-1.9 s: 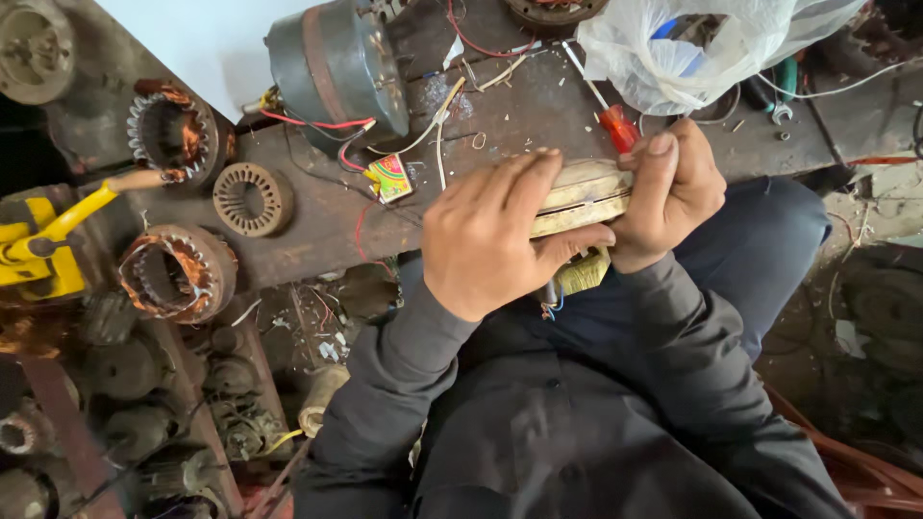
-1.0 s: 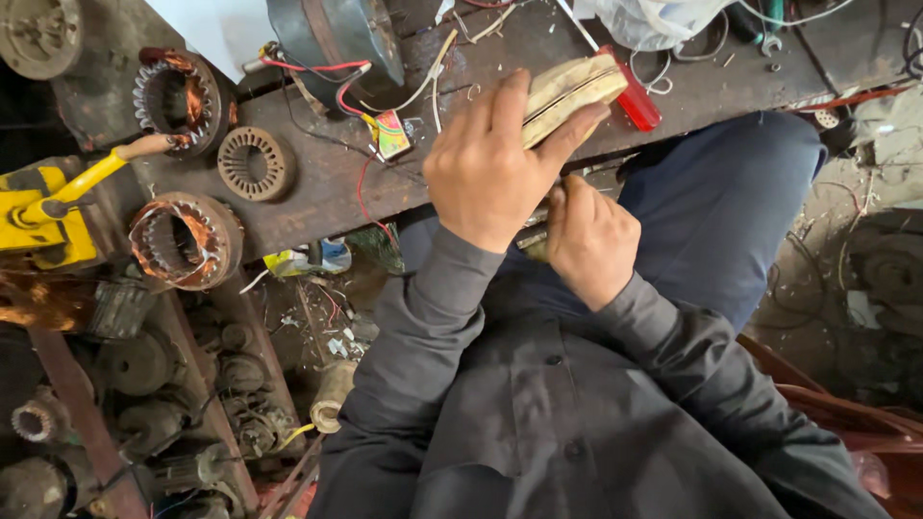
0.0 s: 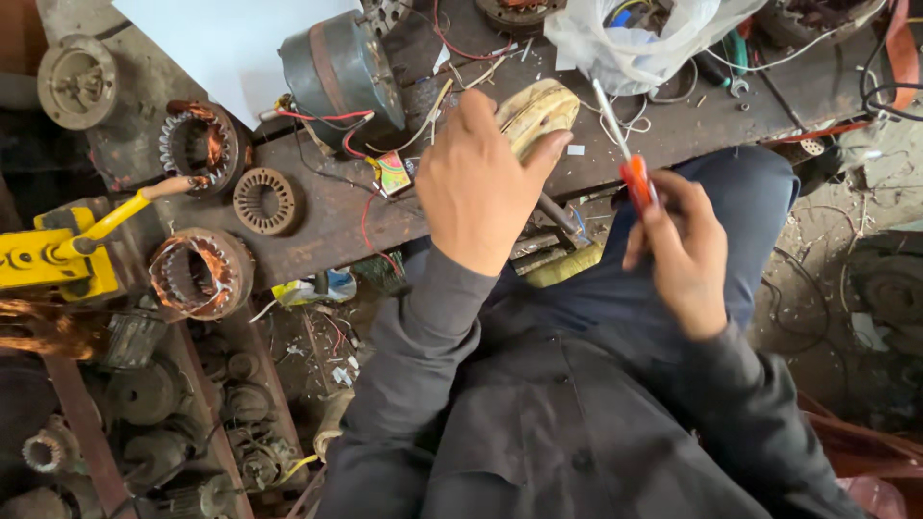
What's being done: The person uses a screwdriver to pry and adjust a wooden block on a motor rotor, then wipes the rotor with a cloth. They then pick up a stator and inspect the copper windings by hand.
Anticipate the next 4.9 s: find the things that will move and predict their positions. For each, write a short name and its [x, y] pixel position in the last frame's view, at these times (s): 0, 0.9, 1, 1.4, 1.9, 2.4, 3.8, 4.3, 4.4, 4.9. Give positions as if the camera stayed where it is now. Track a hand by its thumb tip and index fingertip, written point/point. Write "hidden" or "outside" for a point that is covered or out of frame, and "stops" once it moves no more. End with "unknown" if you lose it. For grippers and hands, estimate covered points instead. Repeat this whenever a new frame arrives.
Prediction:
cream round ceiling fan motor with shaft: [519, 127] [522, 130] [528, 128] [540, 127] [543, 127] [545, 126] [550, 150] [528, 154] stops
red-handled screwdriver: [630, 161] [632, 217] [638, 220] [652, 232] [642, 236] [657, 227] [636, 215] [661, 207] [661, 212] [618, 243]
left hand: [566, 133]/[489, 118] [563, 123]/[492, 124] [568, 125]/[499, 127] [586, 134]/[516, 136] [583, 129]/[515, 142] [577, 138]/[521, 137] [568, 205]/[541, 100] [547, 215]/[462, 170] [551, 209]/[472, 163] [550, 174]/[509, 128]
right hand: [650, 211]/[644, 182] [652, 247]/[653, 204] [658, 248]/[654, 203] [670, 271]/[666, 228] [653, 269]/[662, 220] [669, 257]/[666, 217] [650, 245]/[632, 209] [644, 253]/[661, 198] [637, 261]/[663, 204] [615, 278]/[640, 239]

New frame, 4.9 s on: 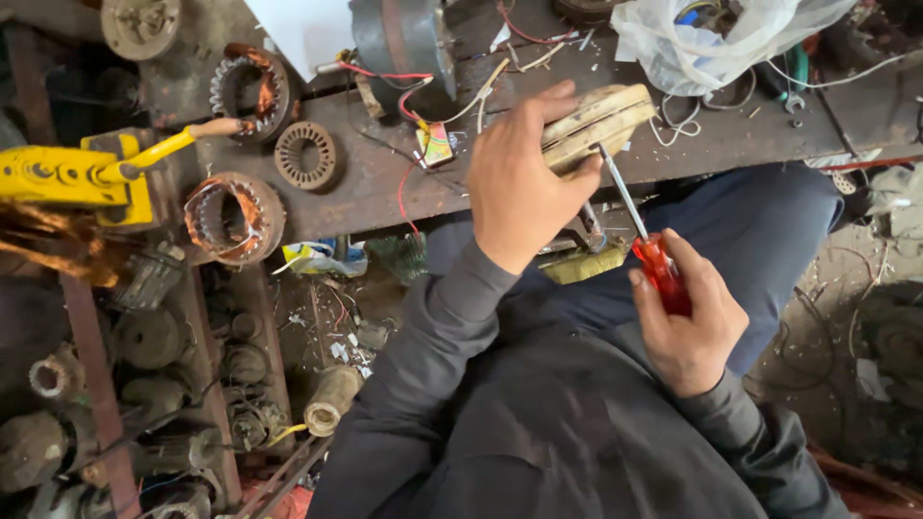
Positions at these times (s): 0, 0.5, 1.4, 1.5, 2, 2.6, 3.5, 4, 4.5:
cream round ceiling fan motor with shaft: [580, 130] [576, 109] [585, 114] [589, 109] [587, 111] [590, 116] [608, 105] [619, 100] [610, 101]
red-handled screwdriver: [646, 242] [647, 234] [656, 244] [661, 241] [662, 241] [660, 238] [689, 218] [685, 240] [692, 213]
left hand: [595, 158]/[564, 104] [612, 127]/[547, 95] [613, 133]/[561, 87] [615, 136]/[565, 87] [617, 133]/[561, 107] [618, 130]/[561, 100] [634, 120]/[585, 84] [640, 124]/[598, 81] [637, 124]/[589, 76]
right hand: [641, 273]/[673, 236] [651, 257]/[665, 233] [668, 270]/[681, 233] [669, 280]/[667, 244] [659, 282]/[663, 244] [674, 258]/[652, 235] [687, 241]/[702, 208] [709, 262]/[685, 231] [695, 243]/[694, 203]

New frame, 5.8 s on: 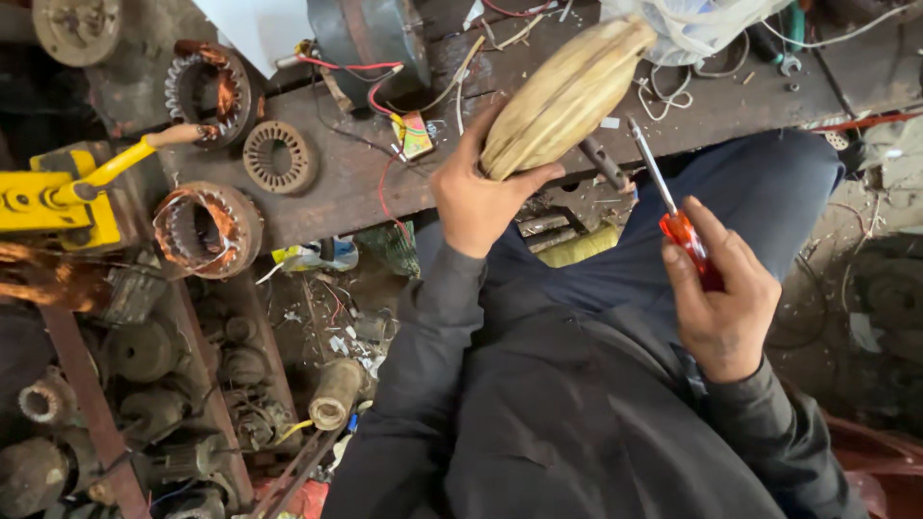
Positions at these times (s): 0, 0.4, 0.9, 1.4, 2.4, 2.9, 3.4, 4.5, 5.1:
cream round ceiling fan motor with shaft: [565, 98] [558, 102] [569, 88] [578, 89] [562, 64] [567, 74] [562, 74] [561, 70] [506, 125]
red-handled screwdriver: [675, 216] [661, 231] [641, 225] [646, 230] [601, 91] [605, 82] stops
left hand: [557, 167]/[496, 100] [579, 132]/[535, 67] [593, 115]/[542, 64] [598, 119]/[551, 61] [587, 85]/[537, 8] [589, 99]/[541, 26] [588, 99]/[536, 27] [585, 91]/[529, 25] [484, 134]/[448, 96]
right hand: [669, 245]/[691, 203] [663, 258]/[684, 214] [644, 250]/[662, 220] [643, 254]/[661, 219] [628, 119]/[633, 82] [582, 131]/[578, 143] [572, 153]/[583, 123] [585, 131]/[587, 122] [589, 116]/[579, 120]

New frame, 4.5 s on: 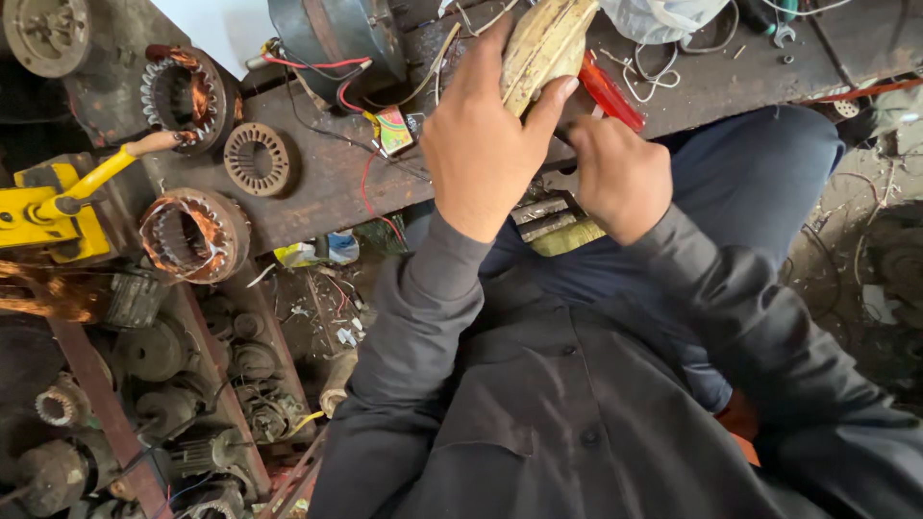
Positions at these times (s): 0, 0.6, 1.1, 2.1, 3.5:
cream round ceiling fan motor with shaft: [544, 58] [492, 117] [615, 173] [655, 335] [553, 97]
left hand: [569, 78]/[505, 12] [467, 130]/[428, 92] [582, 249]/[574, 151] [515, 461]/[543, 454] [543, 35]/[515, 83]
right hand: [572, 120]/[575, 110] [578, 103]/[570, 106] [616, 87]/[558, 104] [733, 183]/[669, 180] [589, 134]/[639, 37]

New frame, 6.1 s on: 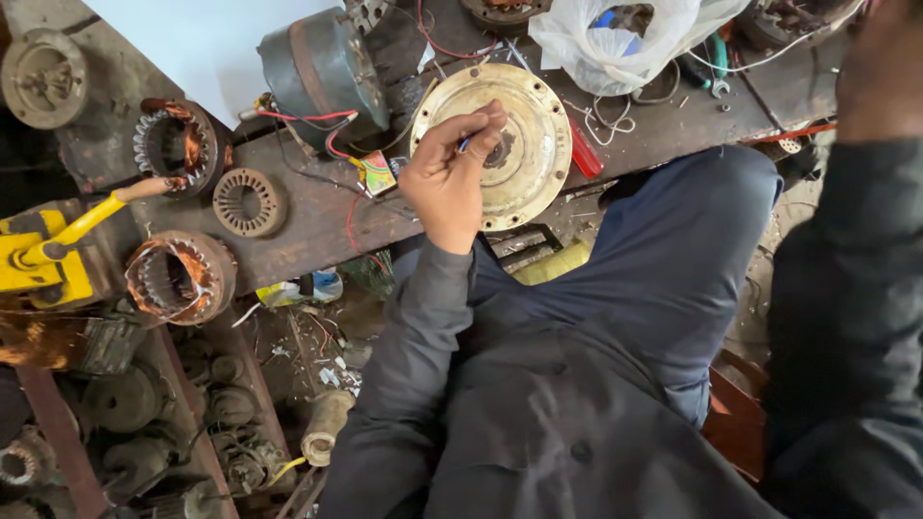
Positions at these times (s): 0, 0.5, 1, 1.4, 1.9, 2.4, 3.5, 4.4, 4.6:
cream round ceiling fan motor with shaft: [493, 147] [488, 148] [494, 151] [493, 152] [496, 149] [491, 150] [494, 148] [505, 161] [515, 161]
red-tipped mallet with black grip: hidden [636, 206] [589, 222] [546, 218] [548, 205] [604, 217] [627, 232] [752, 280] [671, 277]
left hand: [491, 132]/[481, 116] [506, 182]/[479, 144] [478, 128]/[483, 116] [498, 151]/[487, 124] [490, 154]/[490, 128] [497, 155]/[501, 128] [528, 157]/[490, 116] [372, 107]/[400, 107] [411, 112]/[431, 109]
right hand: [842, 5]/outside [623, 254]/[642, 207] [593, 272]/[619, 213] [580, 274]/[583, 210] [599, 275]/[610, 213] [618, 271]/[650, 201] [626, 277]/[654, 214] [678, 290]/[738, 236] [635, 287]/[666, 225]

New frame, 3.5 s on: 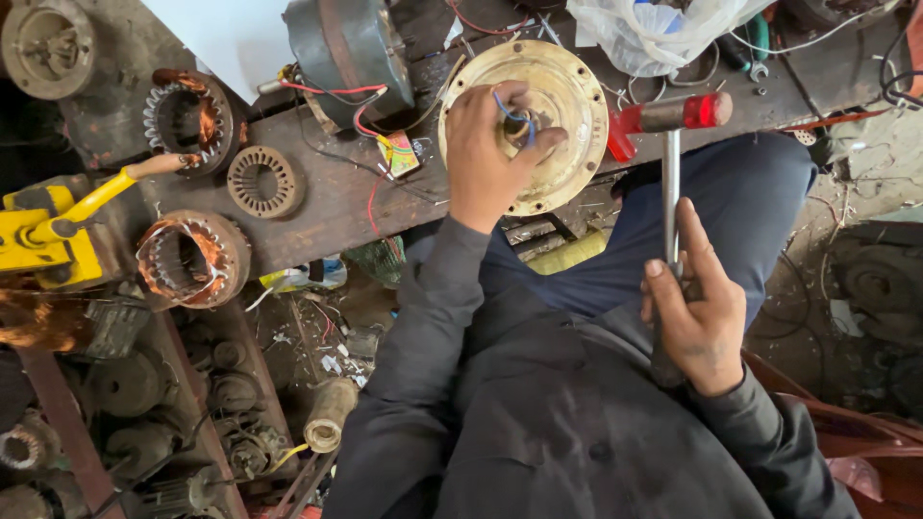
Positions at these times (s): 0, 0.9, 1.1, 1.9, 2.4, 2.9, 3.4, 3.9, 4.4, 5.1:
cream round ceiling fan motor with shaft: [522, 128] [545, 139] [552, 140] [602, 197] [630, 220] [520, 236] [570, 259] [575, 271] [571, 259] [538, 223]
red-tipped mallet with black grip: [671, 216] [767, 246] [684, 246] [828, 74] outside stops
left hand: [557, 139]/[520, 95] [412, 73]/[438, 77] [449, 82]/[469, 81] [568, 139]/[571, 135] [575, 178]/[585, 133] [478, 231]/[497, 204] [507, 283]/[528, 271] [520, 270]/[530, 240] [605, 276]/[613, 262] [565, 239]/[560, 227]
right hand: [654, 266]/[688, 202] [715, 279]/[784, 225] [666, 275]/[705, 211] [787, 79]/[827, 37] [640, 264]/[626, 136] [595, 200]/[549, 147] [576, 209]/[521, 190] [581, 216]/[532, 192] [559, 219]/[521, 184] [543, 210]/[519, 173]

